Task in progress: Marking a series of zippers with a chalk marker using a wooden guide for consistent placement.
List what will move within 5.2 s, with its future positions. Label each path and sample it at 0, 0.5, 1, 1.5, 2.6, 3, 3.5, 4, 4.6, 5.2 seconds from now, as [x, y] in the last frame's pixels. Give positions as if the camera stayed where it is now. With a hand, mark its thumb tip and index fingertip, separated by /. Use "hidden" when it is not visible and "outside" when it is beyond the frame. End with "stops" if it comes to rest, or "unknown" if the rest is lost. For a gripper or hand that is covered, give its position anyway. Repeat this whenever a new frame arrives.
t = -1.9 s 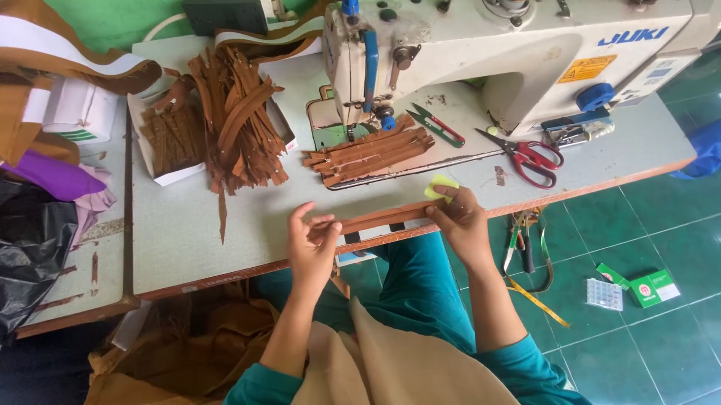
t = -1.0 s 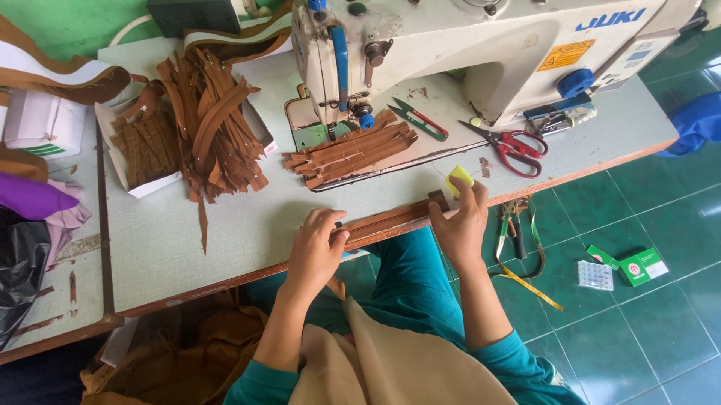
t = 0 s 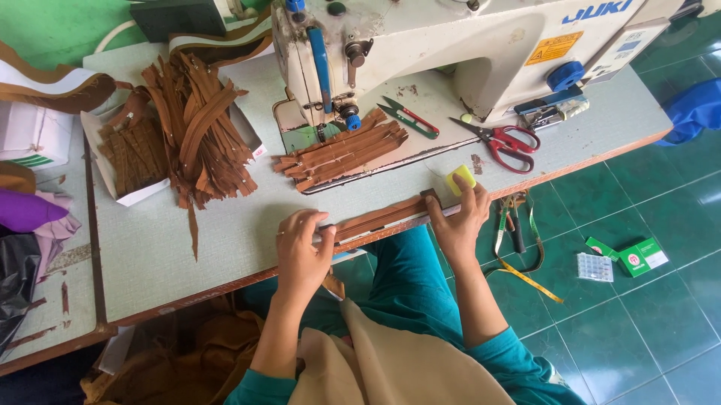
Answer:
yellow tailor's chalk: [460, 180] [461, 178] [458, 189] [429, 196] [434, 200] [431, 201] [445, 209] [419, 208] [387, 208] [380, 204]
left hand: [333, 230]/[328, 217] [426, 226]/[424, 209] [423, 226]/[423, 210] [422, 227]/[426, 209] [419, 227]/[425, 210] [417, 228]/[424, 210] [416, 227]/[424, 210] [372, 232]/[381, 225] stops
right hand: [430, 201]/[455, 178] [430, 198]/[454, 177] [465, 191]/[465, 170] [435, 198]/[434, 186] [436, 206]/[435, 191] [433, 206]/[431, 192] [449, 213]/[436, 188] [448, 229]/[431, 201] [393, 209]/[390, 188] [383, 208]/[380, 190]

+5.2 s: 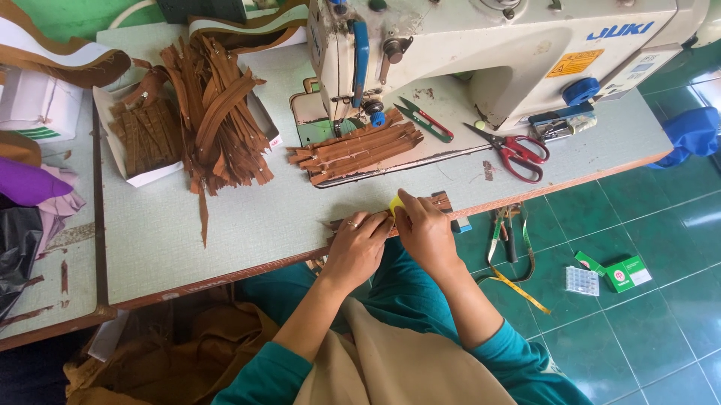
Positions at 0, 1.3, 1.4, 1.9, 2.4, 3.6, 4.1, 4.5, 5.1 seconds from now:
yellow tailor's chalk: [398, 205] [416, 226] [418, 228] [385, 211] [390, 220] [407, 239] [359, 217] [354, 219] [358, 236]
left hand: [384, 234]/[394, 221] [369, 236]/[378, 224] [367, 237]/[377, 226] [369, 237]/[376, 228] [369, 238]/[378, 226] [343, 233]/[344, 225] [341, 231]/[342, 230] stops
right hand: [401, 209]/[400, 191] [422, 238]/[405, 212] [421, 233]/[407, 211] [391, 212]/[386, 196] [395, 221]/[391, 207] [410, 252]/[390, 221] [364, 217]/[360, 202] [356, 219]/[353, 205] [359, 236]/[353, 223]

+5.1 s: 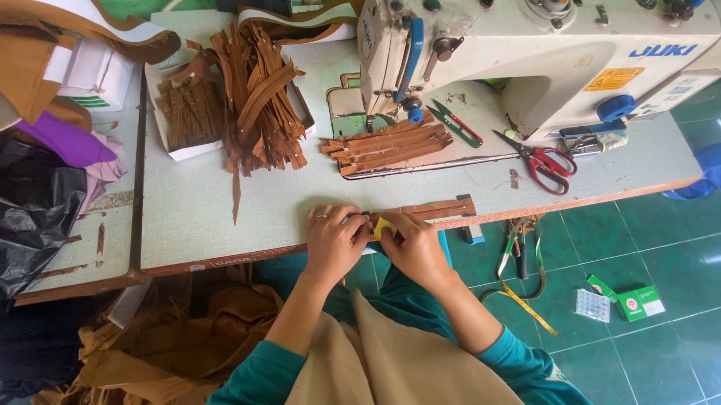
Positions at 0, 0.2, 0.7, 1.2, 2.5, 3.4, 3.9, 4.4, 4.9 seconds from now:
yellow tailor's chalk: [383, 227] [444, 200] [482, 195] [495, 179] [497, 182] [504, 181] [475, 200] [477, 204] [484, 213]
brown zipper: [403, 214] [403, 215] [415, 223] [418, 210] [414, 216] stops
left hand: [366, 223]/[367, 223] [368, 225]/[367, 216] [368, 236]/[368, 227] [363, 217]/[363, 214] [371, 227]/[371, 211] [462, 229]/[462, 211] stops
right hand: [384, 228]/[379, 214] [448, 209]/[439, 203] [466, 221]/[477, 194] [478, 202]/[492, 175] [469, 206]/[497, 181] [476, 202]/[500, 181] [472, 206]/[477, 187] [478, 210]/[481, 195] [489, 217]/[484, 196]

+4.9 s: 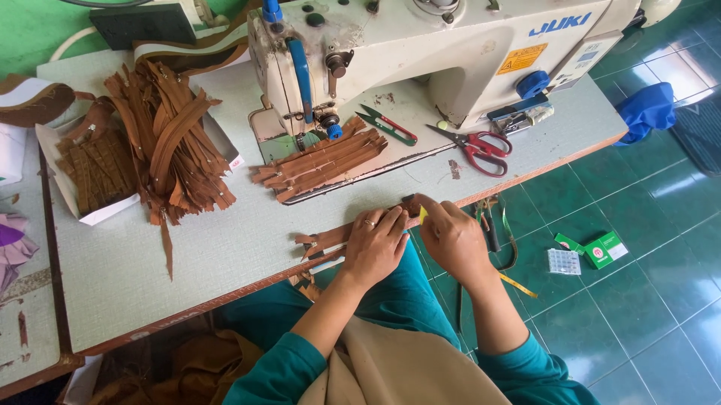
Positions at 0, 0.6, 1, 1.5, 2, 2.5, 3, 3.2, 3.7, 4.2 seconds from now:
yellow tailor's chalk: [424, 214] [403, 213] [389, 213] [366, 213] [372, 222] [377, 227] [382, 231] [358, 218] [352, 214] [360, 225]
left hand: [407, 234]/[408, 216] [364, 249]/[362, 234] [364, 250]/[365, 231] [363, 250]/[366, 232] [363, 251]/[365, 231] [364, 252]/[362, 230] [351, 252]/[348, 236] stops
right hand: [429, 216]/[420, 197] [435, 233]/[416, 211] [395, 221]/[387, 198] [369, 220]/[363, 201] [374, 228]/[372, 209] [395, 250]/[374, 224] [381, 234]/[367, 213] [359, 221]/[356, 202] [354, 217]/[350, 200] [362, 230]/[358, 212]

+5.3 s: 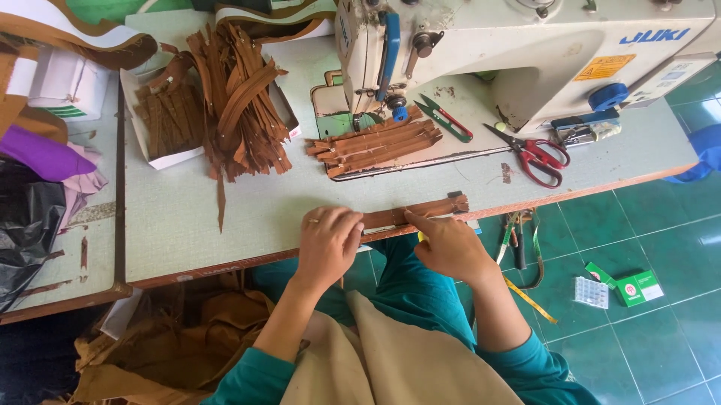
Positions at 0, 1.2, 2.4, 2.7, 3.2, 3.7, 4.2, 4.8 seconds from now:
yellow tailor's chalk: [421, 236] [372, 221] [448, 178] [446, 186] [439, 203] [460, 193] [474, 183] [494, 184]
brown zipper: [244, 94] [244, 94] [249, 96] [292, 151] [388, 205] [394, 213] [407, 214] [408, 215]
left hand: [362, 225]/[363, 218] [358, 225]/[360, 224] [235, 128]/[224, 108] [295, 149]/[300, 136] [367, 203]/[358, 192] [347, 219]/[343, 207] [370, 232]/[358, 230] [353, 223]/[329, 195]
right hand: [426, 248]/[405, 215] [374, 224]/[371, 208] [450, 184]/[444, 175] [434, 194]/[441, 177] [420, 226]/[436, 192] [449, 214]/[452, 183] [458, 203]/[472, 179] [468, 197]/[492, 180]

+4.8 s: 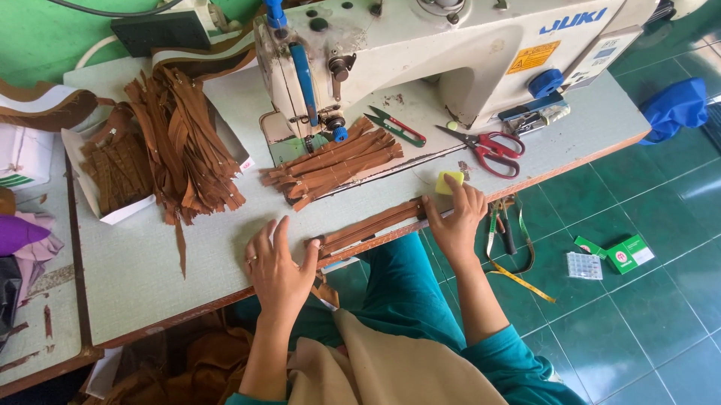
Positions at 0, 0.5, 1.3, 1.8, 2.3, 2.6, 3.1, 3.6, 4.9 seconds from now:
yellow tailor's chalk: [449, 182] [450, 184] [447, 184] [447, 185] [457, 183] [457, 184] [451, 184] [451, 182] [424, 206]
left hand: [314, 244]/[285, 220] [332, 246]/[319, 233] [327, 246]/[317, 229] [324, 246]/[316, 227] [322, 243]/[318, 229] [365, 232]/[364, 221] [418, 230]/[414, 210] stops
right hand: [427, 199]/[447, 178] [426, 199]/[447, 178] [425, 200]/[445, 179] [426, 201]/[445, 180] [438, 198]/[455, 177] [435, 200]/[454, 178] [425, 204]/[447, 179] [426, 203]/[449, 177] [425, 209]/[420, 191]

